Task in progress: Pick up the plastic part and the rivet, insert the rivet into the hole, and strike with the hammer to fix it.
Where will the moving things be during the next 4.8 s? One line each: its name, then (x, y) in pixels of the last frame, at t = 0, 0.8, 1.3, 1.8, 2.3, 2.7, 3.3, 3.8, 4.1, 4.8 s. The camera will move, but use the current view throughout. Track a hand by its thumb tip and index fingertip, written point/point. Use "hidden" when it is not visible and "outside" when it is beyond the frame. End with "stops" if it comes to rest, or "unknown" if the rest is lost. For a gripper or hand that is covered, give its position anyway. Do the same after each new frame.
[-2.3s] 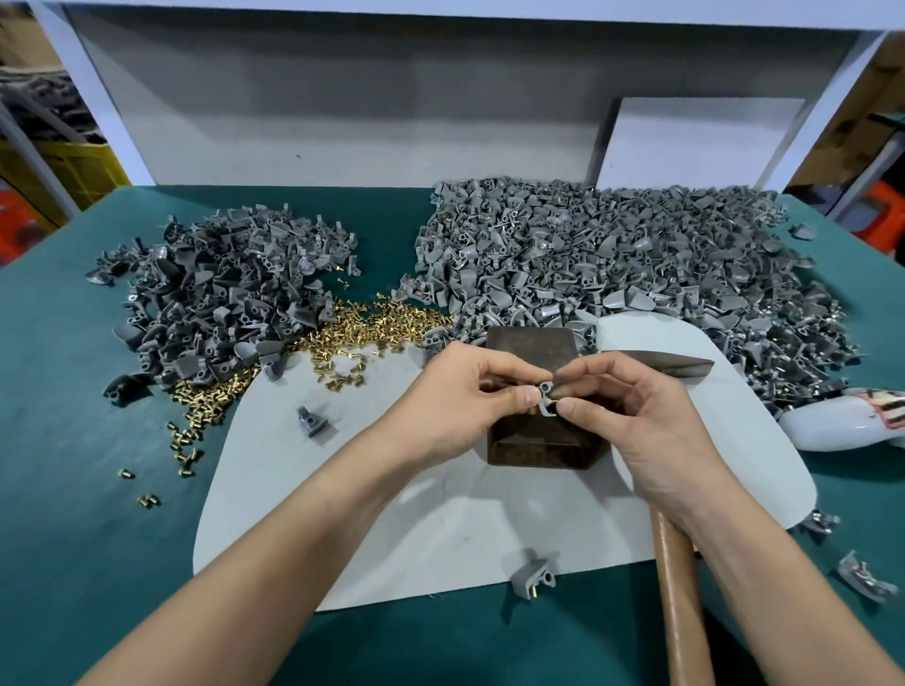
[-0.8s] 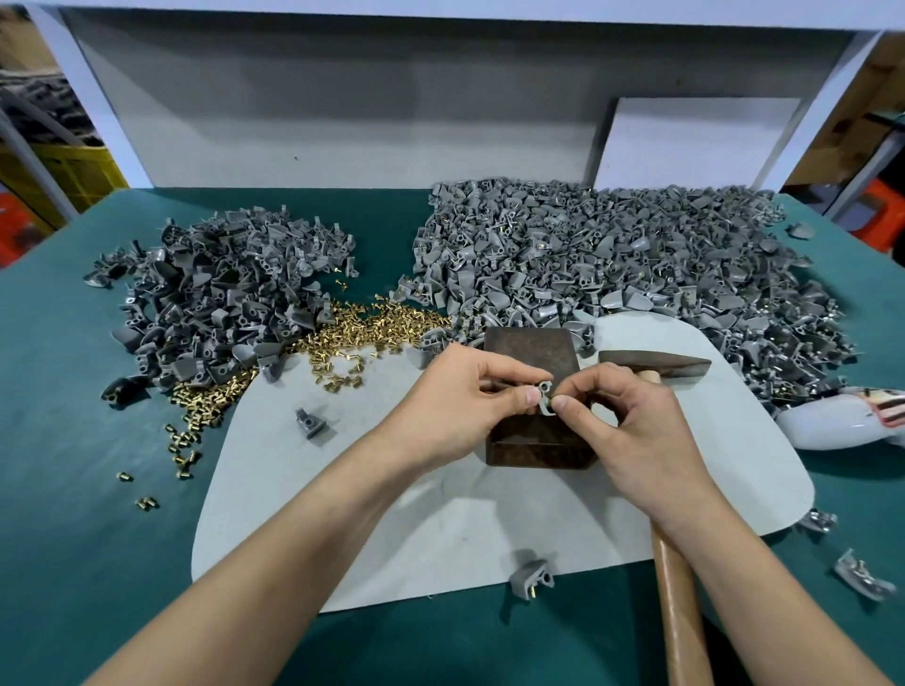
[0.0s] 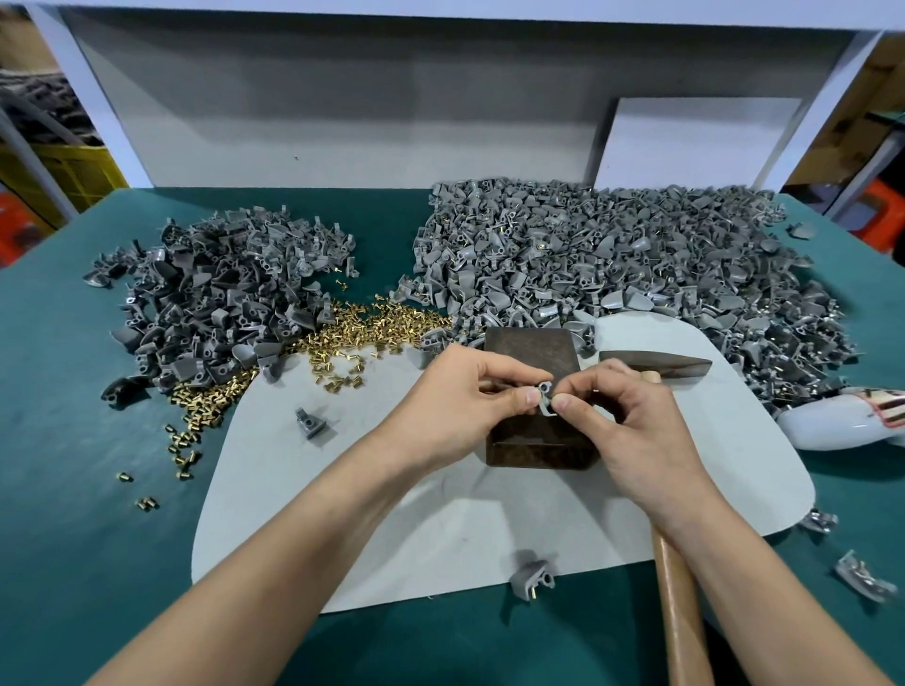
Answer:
left hand: (537, 395)/(547, 375) (537, 397)/(550, 377) (539, 398)/(552, 378) (539, 398)/(553, 379) (544, 402)/(562, 381) (545, 404)/(564, 383) (545, 400)/(565, 380) (545, 401)/(564, 382) (546, 402)/(564, 379) (540, 402)/(555, 385)

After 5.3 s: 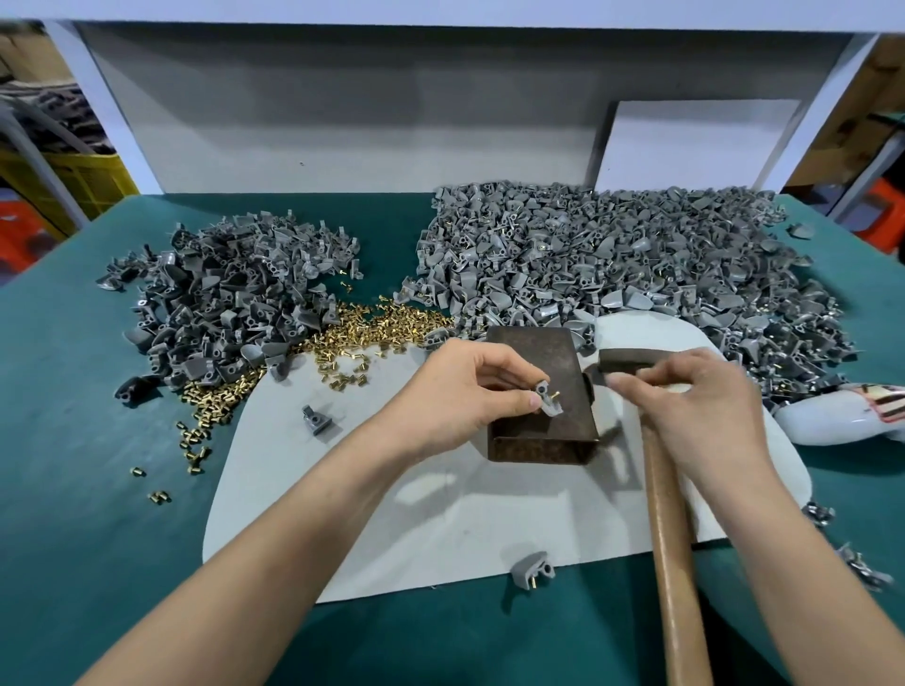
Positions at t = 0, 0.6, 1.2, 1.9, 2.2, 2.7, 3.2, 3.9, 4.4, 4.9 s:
small grey plastic part: (549, 400) (544, 396) (547, 398) (543, 400) (545, 395) (538, 399) (547, 396) (545, 396) (548, 342) (630, 367)
small brass rivet: (556, 395) (544, 390) (547, 391) (545, 394) (545, 391) (546, 390) (547, 390) hidden hidden (628, 358)
wooden-handled hammer: (667, 509) (775, 517) (723, 503) (711, 512) (713, 492) (695, 519) (701, 499) (697, 511) stops
left hand: (537, 404)/(543, 388) (537, 398)/(535, 398) (535, 403)/(537, 400) (541, 397)/(535, 397) (533, 397)/(531, 395) (533, 398)/(532, 394) (535, 396)/(534, 393) (536, 395)/(535, 392) (545, 347)/(543, 358) (629, 380)/(622, 381)
right hand: (603, 369)/(630, 393) (663, 395)/(654, 400) (599, 350)/(628, 397) (582, 371)/(595, 402) (580, 363)/(603, 400) (572, 376)/(584, 407) (572, 365)/(601, 404) (573, 362)/(596, 395) (648, 389)/(630, 413) (646, 389)/(643, 423)

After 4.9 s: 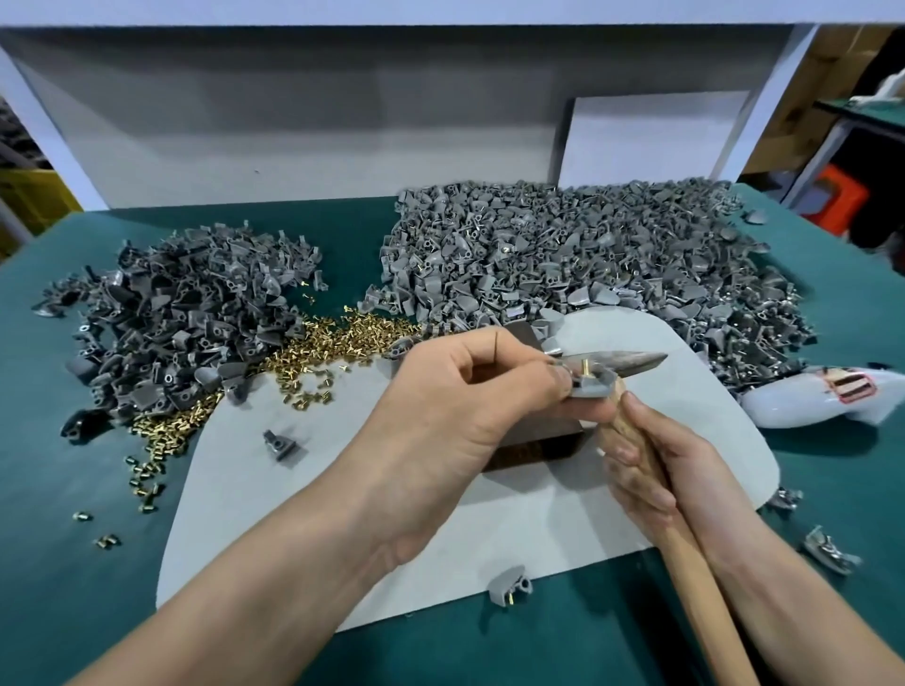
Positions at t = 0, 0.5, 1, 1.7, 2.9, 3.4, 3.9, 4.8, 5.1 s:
small grey plastic part: (588, 380) (519, 400) (504, 397) (502, 404) (495, 396) (498, 406) stops
wooden-handled hammer: (669, 512) (687, 517) (634, 523) (657, 505) (650, 516) (724, 488) (622, 483) stops
left hand: (588, 393)/(581, 395) (495, 406)/(508, 400) (492, 405)/(501, 393) (491, 400)/(498, 385) (493, 400)/(503, 389) (491, 406)/(493, 400) (487, 403)/(484, 394) (489, 408)/(489, 401) (493, 409)/(492, 403)
right hand: (616, 389)/(614, 425) (596, 391)/(592, 432) (547, 403)/(559, 437) (560, 376)/(565, 412) (544, 384)/(554, 420) (631, 362)/(636, 356) (504, 410)/(508, 405) (499, 429)/(502, 427) (497, 431)/(501, 428)

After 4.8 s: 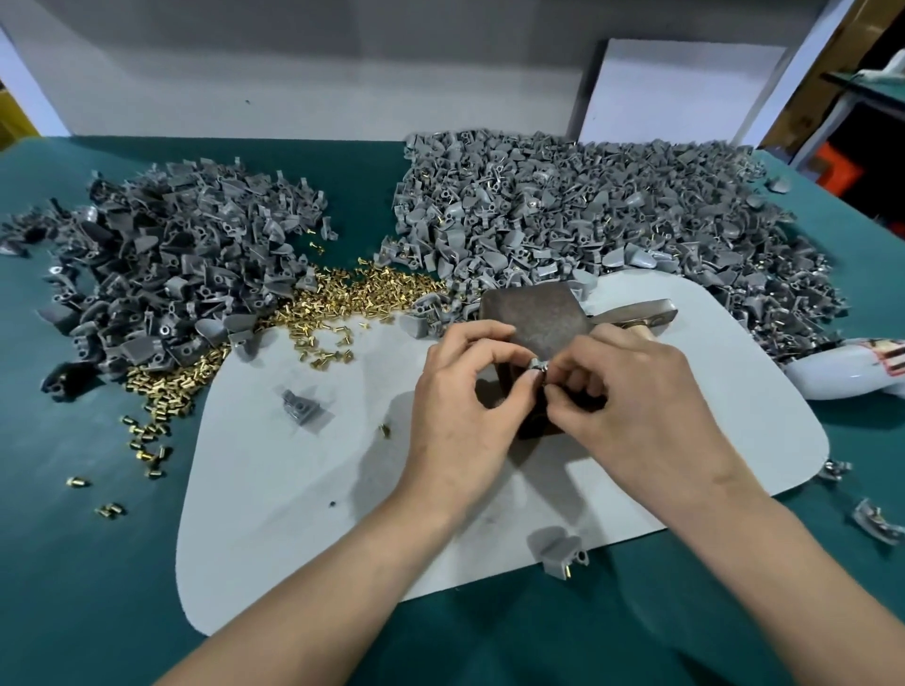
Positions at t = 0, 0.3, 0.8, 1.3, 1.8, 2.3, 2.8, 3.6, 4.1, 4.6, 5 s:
small grey plastic part: (539, 368) (544, 370) (546, 367) (571, 386) (544, 381) (544, 368) stops
small brass rivet: hidden hidden (548, 363) (575, 368) (556, 377) (554, 375) (552, 370) stops
left hand: (535, 372)/(535, 365) (540, 373)/(539, 367) (535, 363)/(538, 354) (557, 376)/(562, 376) (547, 365)/(551, 352) (560, 394)/(561, 356) (562, 389)/(558, 356) (562, 391)/(556, 360) (561, 387)/(558, 360) (561, 386)/(560, 352) (562, 387)/(560, 351)
right hand: (545, 395)/(551, 393) (543, 398)/(550, 394) (595, 354)/(586, 335) (576, 371)/(570, 366) (558, 380)/(554, 378) (549, 374)/(552, 379) (553, 369)/(541, 363) (543, 367)/(545, 371) (542, 368)/(548, 368) (541, 370)/(550, 369) (547, 367)/(557, 368)

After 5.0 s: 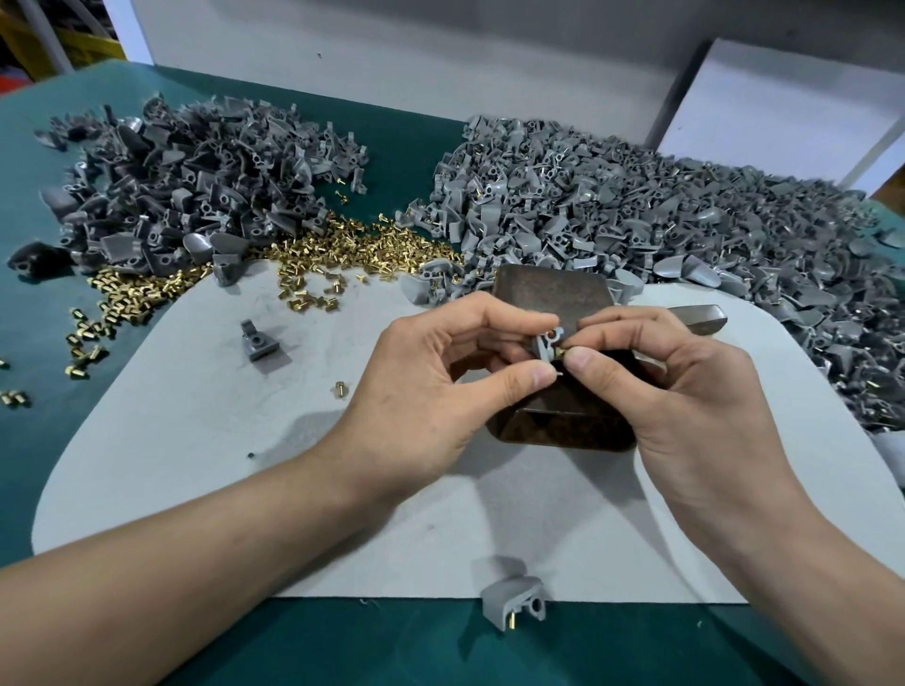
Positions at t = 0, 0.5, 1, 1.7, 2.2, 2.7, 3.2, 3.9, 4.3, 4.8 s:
small grey plastic part: (547, 345) (546, 346) (546, 346) (546, 346) (547, 347) (548, 348) (549, 351) (550, 356) (582, 363) (578, 358)
small brass rivet: (560, 351) (558, 356) (556, 357) (555, 356) (555, 357) (556, 358) (556, 359) (564, 349) (585, 356) (577, 351)
wooden-handled hammer: (734, 489) (734, 489) (734, 489) (734, 489) (734, 489) (734, 489) (734, 489) (734, 489) (734, 489) (819, 497)
left hand: (563, 379)/(570, 331) (563, 380)/(570, 330) (564, 380)/(568, 332) (562, 379)/(568, 332) (563, 381)/(567, 334) (563, 382)/(570, 336) (565, 385)/(573, 339) (550, 376)/(552, 350) (555, 370)/(548, 335) (569, 353)/(569, 356)
right hand: (553, 355)/(562, 356) (551, 361)/(556, 358) (550, 362)/(556, 357) (550, 360)/(554, 362) (547, 362)/(551, 367) (542, 358)/(548, 353) (544, 359)/(552, 360) (582, 351)/(561, 344) (606, 324)/(589, 313) (691, 415)/(715, 438)

